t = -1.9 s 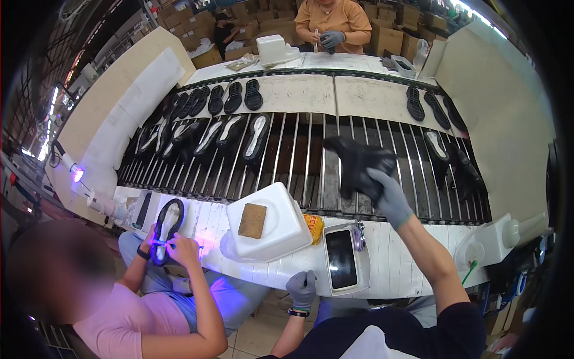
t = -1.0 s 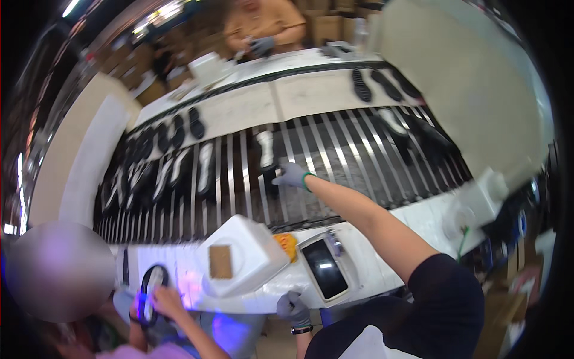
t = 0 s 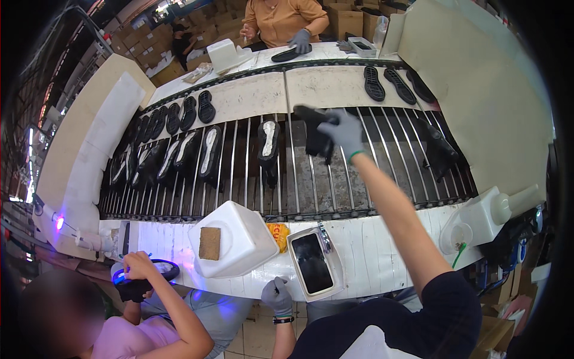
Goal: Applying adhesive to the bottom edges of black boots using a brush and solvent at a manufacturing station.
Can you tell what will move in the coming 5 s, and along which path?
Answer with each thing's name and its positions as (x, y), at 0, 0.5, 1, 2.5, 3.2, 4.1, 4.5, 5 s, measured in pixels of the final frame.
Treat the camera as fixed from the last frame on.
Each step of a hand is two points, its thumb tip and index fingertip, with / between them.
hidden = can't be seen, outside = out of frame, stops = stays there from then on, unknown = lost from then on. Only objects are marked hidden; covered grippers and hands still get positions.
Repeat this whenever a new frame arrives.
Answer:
black ankle boot: (316, 131) (298, 150) (285, 147) stops
black ankle boot: (439, 151) (439, 151) (436, 149) (369, 287) (382, 290) (389, 292) (392, 291) (396, 293)
green toothbrush: (458, 255) (458, 255) hidden (469, 244) (469, 244) (415, 263) (416, 282) (416, 278)
left hand: (275, 279)/(283, 283) (273, 277)/(281, 282) (268, 276)/(275, 281) (378, 287)/(368, 272) (393, 294)/(392, 270) (391, 289)/(379, 276) (398, 293)/(387, 282) (406, 291)/(391, 286)
right hand: (322, 126)/(329, 116) (294, 138)/(303, 132) (433, 147)/(444, 146) (465, 252)/(468, 248) (470, 248)/(463, 246) (420, 270)/(420, 269) (423, 280)/(421, 279) (425, 283)/(424, 281)

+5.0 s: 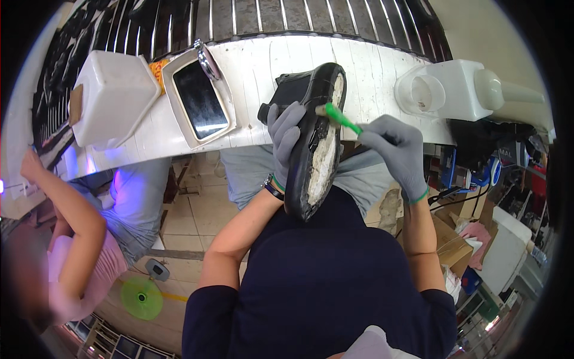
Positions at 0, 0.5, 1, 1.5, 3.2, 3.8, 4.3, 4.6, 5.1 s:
black ankle boot: (313, 141) (313, 139) (323, 147) (325, 97) (325, 116) (350, 128) (342, 138) (333, 131) (329, 121)
green toothbrush: (344, 120) (348, 124) (353, 180) (369, 94) (394, 181) (411, 41) (401, 98) (387, 160) (383, 161)
left hand: (333, 143)/(297, 125) (327, 134)/(303, 110) (336, 175)/(335, 106) (301, 134)/(332, 89) (303, 74)/(315, 66) (360, 135)/(333, 67) (348, 122)/(339, 78) (330, 101)/(327, 74) (318, 71)/(322, 62)
right hand: (365, 137)/(364, 135) (365, 142)/(365, 133) (375, 180)/(383, 161) (405, 90)/(402, 76) (409, 174)/(409, 154) (421, 73)/(414, 50) (426, 109)/(416, 89) (414, 159)/(404, 143) (412, 159)/(404, 145)

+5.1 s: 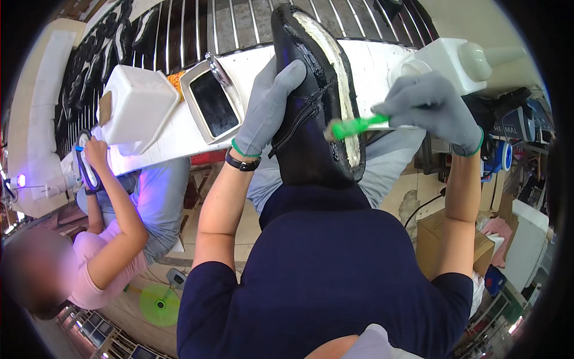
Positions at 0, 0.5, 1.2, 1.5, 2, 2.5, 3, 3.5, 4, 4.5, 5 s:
black ankle boot: (317, 103) (328, 132) (332, 165) (333, 150) (328, 119) (337, 146) (303, 78) (242, 69) (190, 52) (150, 13) outside
green toothbrush: (361, 125) (370, 154) (378, 146) (366, 134) (376, 122) (390, 162) (417, 102) (417, 107) stops
left hand: (297, 62)/(306, 57) (329, 80)/(348, 92) (359, 177)/(375, 160) (352, 101)/(369, 106) (320, 64)/(337, 79) (346, 106)/(359, 114) (274, 47)/(310, 45) (199, 58)/(225, 44) (178, 79)/(180, 60) (193, 131)/(204, 132) (193, 134)/(205, 136)
right hand: (394, 125)/(383, 111) (401, 147)/(387, 130) (402, 134)/(384, 120) (399, 132)/(385, 111) (404, 129)/(394, 108) (414, 147)/(398, 130) (412, 117)/(415, 116) (341, 112)/(348, 94) (251, 70)/(241, 53) (152, 16)/(156, 11) (178, 2)/outside

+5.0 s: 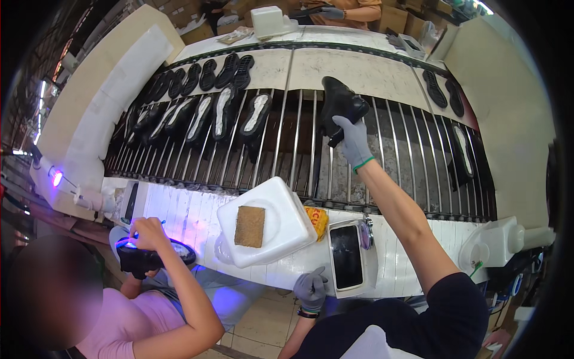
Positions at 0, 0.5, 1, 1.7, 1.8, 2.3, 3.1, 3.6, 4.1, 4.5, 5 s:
black ankle boot: (341, 108) (330, 117) (328, 116) (328, 116) (328, 116) (318, 113) (314, 129) stops
black ankle boot: (461, 154) (461, 154) (453, 149) (363, 130) (360, 130) (351, 131) (374, 130) (352, 130) stops
black ankle boot: hidden hidden hidden (505, 169) (505, 169) (483, 161) (495, 174) (478, 307) (431, 293) (424, 290) (426, 291)
green toothbrush: (474, 268) (474, 268) (474, 268) (474, 268) (474, 268) (474, 268) (474, 268) (474, 268) (479, 264) (472, 260) (479, 255)
left hand: (315, 273)/(321, 276) (310, 273)/(318, 278) (308, 269)/(313, 264) (355, 245)/(359, 238) (343, 175)/(337, 159) (317, 136)/(300, 120) (411, 145)/(376, 123) (420, 269)/(403, 252) (402, 283)/(397, 265) (403, 288)/(400, 270) (422, 295)/(418, 271)
right hand: (335, 119)/(337, 111) (323, 145)/(327, 138) (455, 170)/(467, 147) (365, 137)/(376, 120) (357, 138)/(367, 126) (479, 167)/(487, 160) (485, 169)/(491, 163) (487, 266)/(492, 260) (473, 277)/(476, 275) (473, 269)/(476, 266) (477, 269)/(473, 263)

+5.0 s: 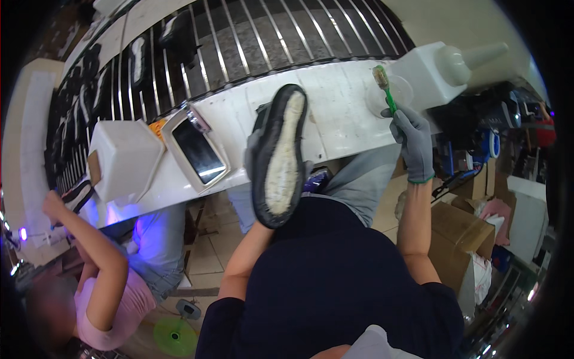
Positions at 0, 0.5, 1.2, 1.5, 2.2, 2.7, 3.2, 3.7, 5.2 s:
black ankle boot: (280, 156) (290, 157) (289, 158) (289, 158) (290, 164) (290, 136) (268, 111) (304, 143) (317, 171)
green toothbrush: (387, 91) (311, 161) (315, 140) (319, 97) (308, 198) (300, 111) (297, 72) (397, 100) (332, 69)
left hand: (308, 163)/(277, 133) (306, 162)/(269, 145) (309, 164)/(271, 141) (309, 160)/(272, 136) (315, 171)/(285, 134) (295, 168)/(308, 122) (271, 126)/(287, 99) (236, 106)/(260, 101) (319, 154)/(297, 111)
right hand: (396, 112)/(386, 106) (331, 170)/(326, 157) (338, 145)/(334, 141) (337, 109)/(335, 107) (330, 197)/(325, 185) (336, 110)/(331, 93) (330, 72)/(325, 61) (405, 113)/(407, 107) (364, 90)/(358, 76)

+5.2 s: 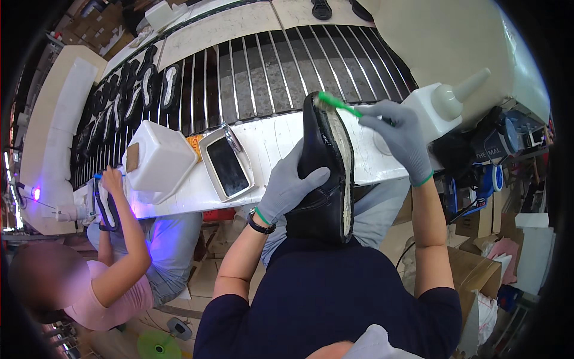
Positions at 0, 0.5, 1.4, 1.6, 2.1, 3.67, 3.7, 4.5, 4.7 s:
black ankle boot: (324, 171) (322, 178) (318, 168) (315, 168) (317, 177) (318, 176) (316, 175) (310, 173) (314, 171)
green toothbrush: (342, 106) (344, 130) (348, 165) (354, 211) (353, 201) (357, 153) (355, 157) (341, 207) (346, 119)
left hand: (328, 169)/(315, 139) (322, 165)/(321, 147) (309, 144)/(313, 139) (308, 145)/(312, 143) (308, 142)/(320, 149) (311, 138)/(327, 149) (307, 135)/(322, 146) (302, 141)/(312, 145) (301, 144)/(310, 142)
right hand: (365, 123)/(362, 112) (370, 134)/(362, 123) (375, 166)/(365, 158) (376, 203)/(364, 197) (375, 196)/(364, 186) (372, 158)/(365, 149) (373, 160)/(365, 150) (368, 203)/(361, 193) (365, 135)/(360, 130)

